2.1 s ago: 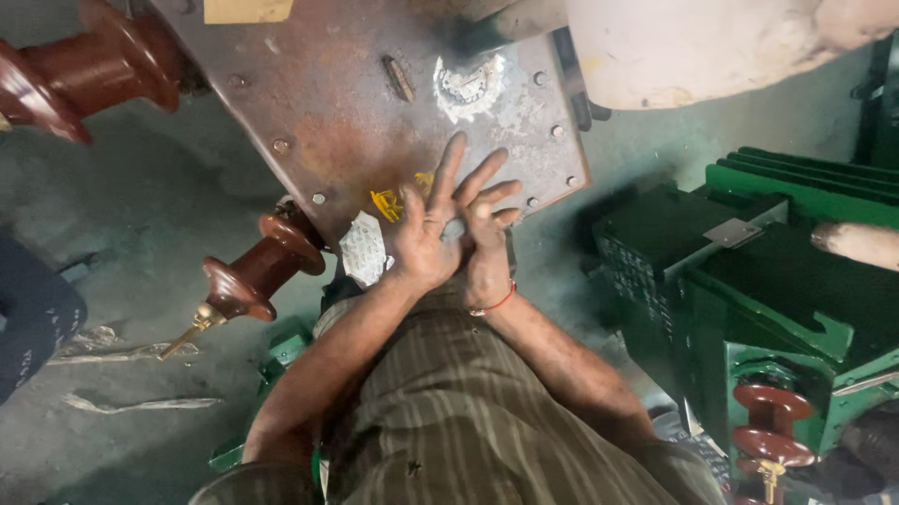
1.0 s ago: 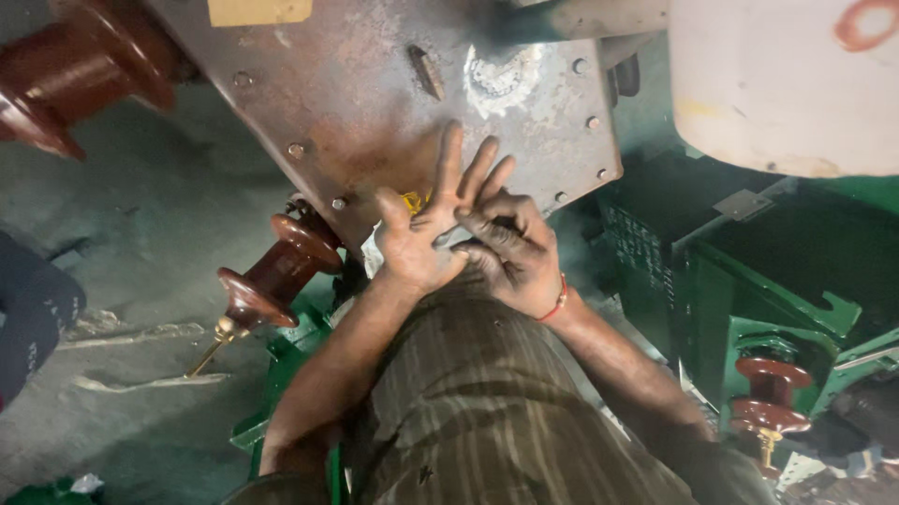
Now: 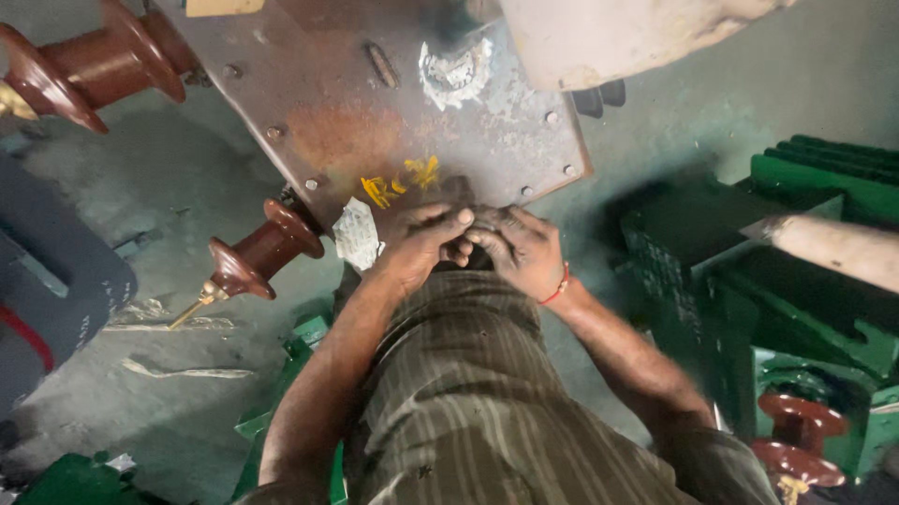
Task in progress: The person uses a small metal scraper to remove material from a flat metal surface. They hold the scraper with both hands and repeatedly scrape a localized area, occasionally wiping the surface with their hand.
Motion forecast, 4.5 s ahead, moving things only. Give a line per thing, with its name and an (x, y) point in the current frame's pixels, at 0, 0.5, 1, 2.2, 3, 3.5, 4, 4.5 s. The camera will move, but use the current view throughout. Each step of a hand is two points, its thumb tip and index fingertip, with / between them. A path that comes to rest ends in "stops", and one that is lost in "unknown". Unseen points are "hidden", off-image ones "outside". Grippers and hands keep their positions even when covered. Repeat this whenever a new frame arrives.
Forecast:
grey strip of putty: (475, 219) (437, 226) (450, 227) (449, 200) (452, 211) (444, 211) (455, 213) (453, 212)
left hand: (465, 216)/(473, 220) (420, 214)/(432, 223) (431, 213)/(436, 220) (424, 185)/(437, 205) (431, 198)/(441, 216) (423, 193)/(437, 203) (440, 213)/(449, 214) (439, 201)/(446, 206)
right hand: (472, 233)/(475, 213) (426, 244)/(430, 219) (442, 236)/(448, 207) (460, 209)/(456, 188) (438, 218)/(435, 198) (452, 229)/(456, 194) (461, 215)/(456, 207) (463, 210)/(458, 193)

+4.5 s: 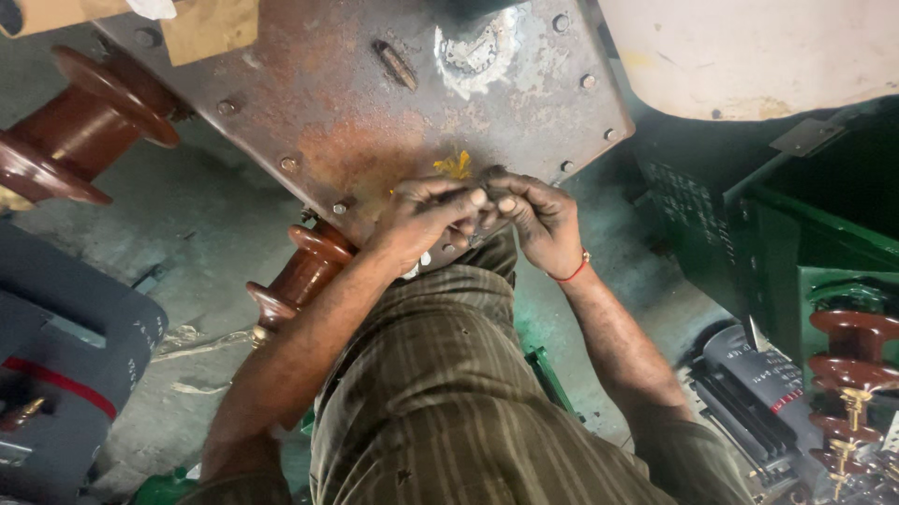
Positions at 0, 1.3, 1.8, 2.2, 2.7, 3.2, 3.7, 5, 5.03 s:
grey strip of putty: (490, 205) (485, 189) (475, 192) (482, 197) (524, 99) (499, 39) (499, 44) stops
left hand: (474, 197)/(480, 198) (457, 192)/(482, 186) (447, 168)/(468, 182) (470, 195)/(475, 175) (432, 156)/(444, 151) (432, 160)/(436, 152) (436, 143)/(438, 130) (503, 67)/(493, 52) (501, 67)/(493, 52)
right hand: (502, 202)/(492, 182) (482, 219)/(481, 183) (480, 210)/(477, 179) (481, 211)/(480, 189) (528, 118)/(524, 96) (496, 46)/(502, 14) (497, 53)/(507, 6) (506, 28)/(507, 7) (505, 29)/(504, 6)

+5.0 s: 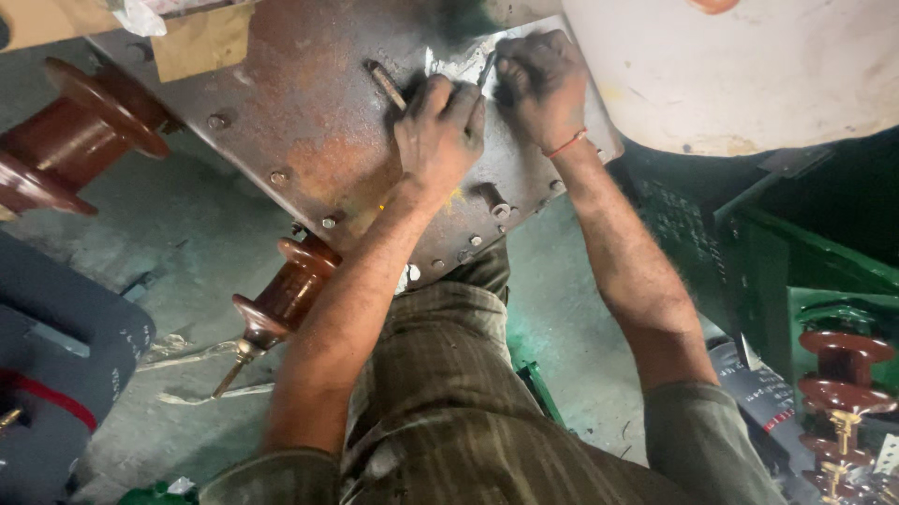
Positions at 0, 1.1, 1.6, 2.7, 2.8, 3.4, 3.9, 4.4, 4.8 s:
left hand: (492, 88)/(484, 73) (492, 118)/(481, 76) (485, 125)/(480, 78) (434, 184)/(429, 152) (436, 180)/(433, 149) (433, 179)/(431, 146) (426, 187)/(424, 155) stops
right hand: (495, 51)/(495, 30) (505, 103)/(482, 41) (528, 76)/(500, 33) (457, 127)/(475, 39) (466, 131)/(471, 50) (500, 109)/(486, 41) (513, 115)/(486, 55) (516, 123)/(497, 66) (506, 130)/(515, 62)

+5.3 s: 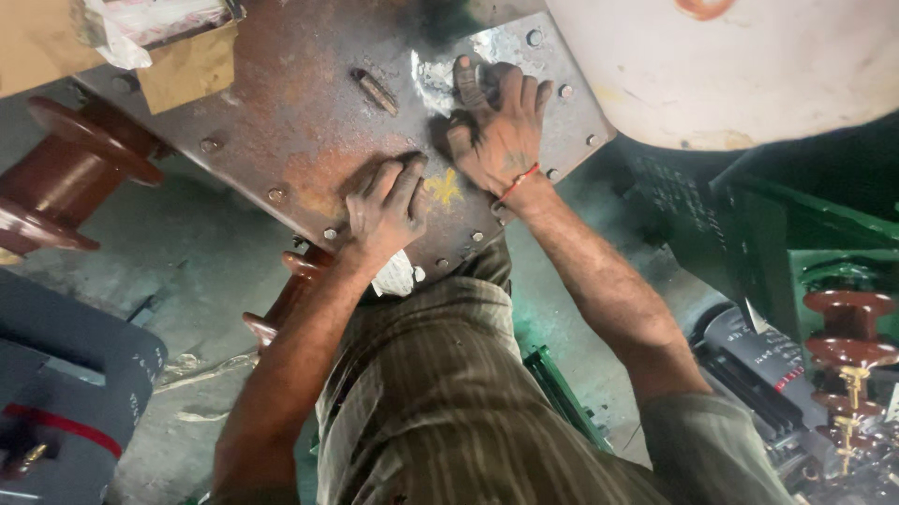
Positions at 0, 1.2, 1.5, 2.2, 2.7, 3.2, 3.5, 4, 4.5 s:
left hand: (421, 184)/(420, 160) (454, 151)/(470, 115) (452, 148)/(472, 114) (452, 146)/(484, 111) (473, 147)/(474, 105) (453, 145)/(476, 107) (436, 156)/(429, 123) (369, 179)/(361, 156) (371, 175)/(371, 148)
right hand: (458, 130)/(459, 58) (494, 131)/(478, 83) (495, 133)/(487, 87) (515, 131)/(497, 101) (474, 82)/(492, 61) (471, 49)/(487, 35) (501, 154)/(497, 100) (449, 167)/(484, 90) (422, 162)/(456, 79)

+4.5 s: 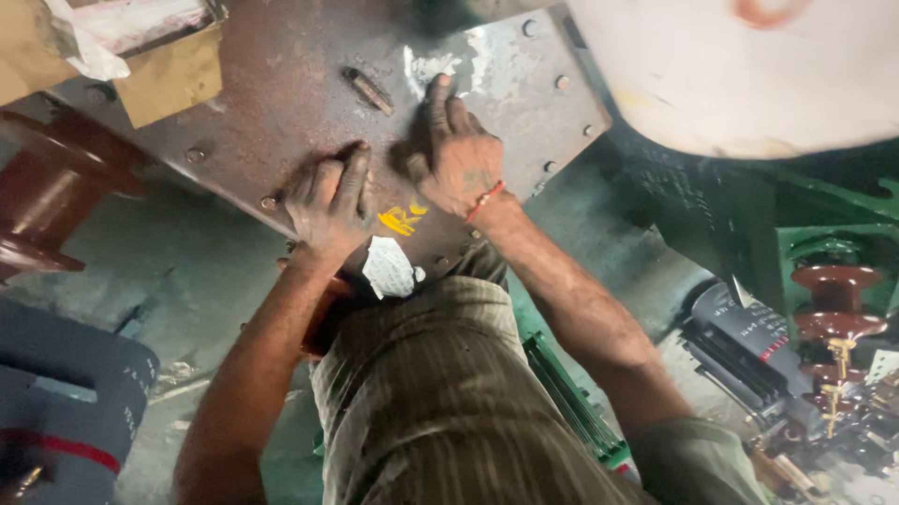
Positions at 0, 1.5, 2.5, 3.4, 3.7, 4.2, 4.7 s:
left hand: (364, 174)/(363, 146) (361, 181)/(353, 145) (351, 206)/(356, 169) (354, 199)/(354, 160) stops
right hand: (416, 158)/(448, 71) (451, 167)/(470, 104) (410, 102)/(416, 71) (426, 145)/(467, 70) (414, 148)/(449, 72) (431, 126)/(453, 56) (447, 150)/(466, 74)

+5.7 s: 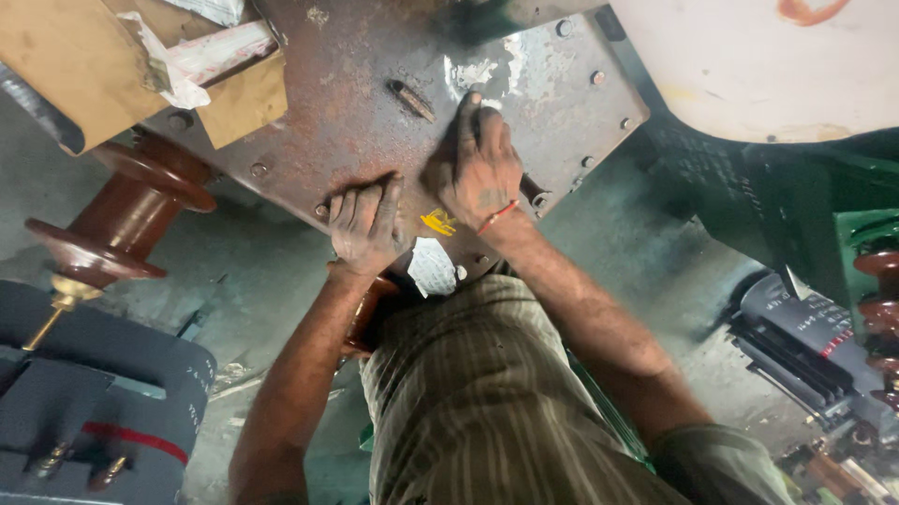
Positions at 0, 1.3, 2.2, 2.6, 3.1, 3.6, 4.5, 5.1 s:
left hand: (392, 208)/(396, 173) (390, 203)/(396, 167) (448, 196)/(449, 184) (450, 187)/(447, 163) (502, 172)/(489, 116) (508, 169)/(494, 105) (503, 153)/(493, 89) (482, 182)/(471, 124)
right hand: (449, 167)/(478, 94) (440, 155)/(455, 68) (468, 71)/(513, 47) (518, 38)/(537, 27) (507, 70)/(530, 50) (499, 44)/(523, 33) (508, 77)/(534, 41) (527, 52)/(546, 34)

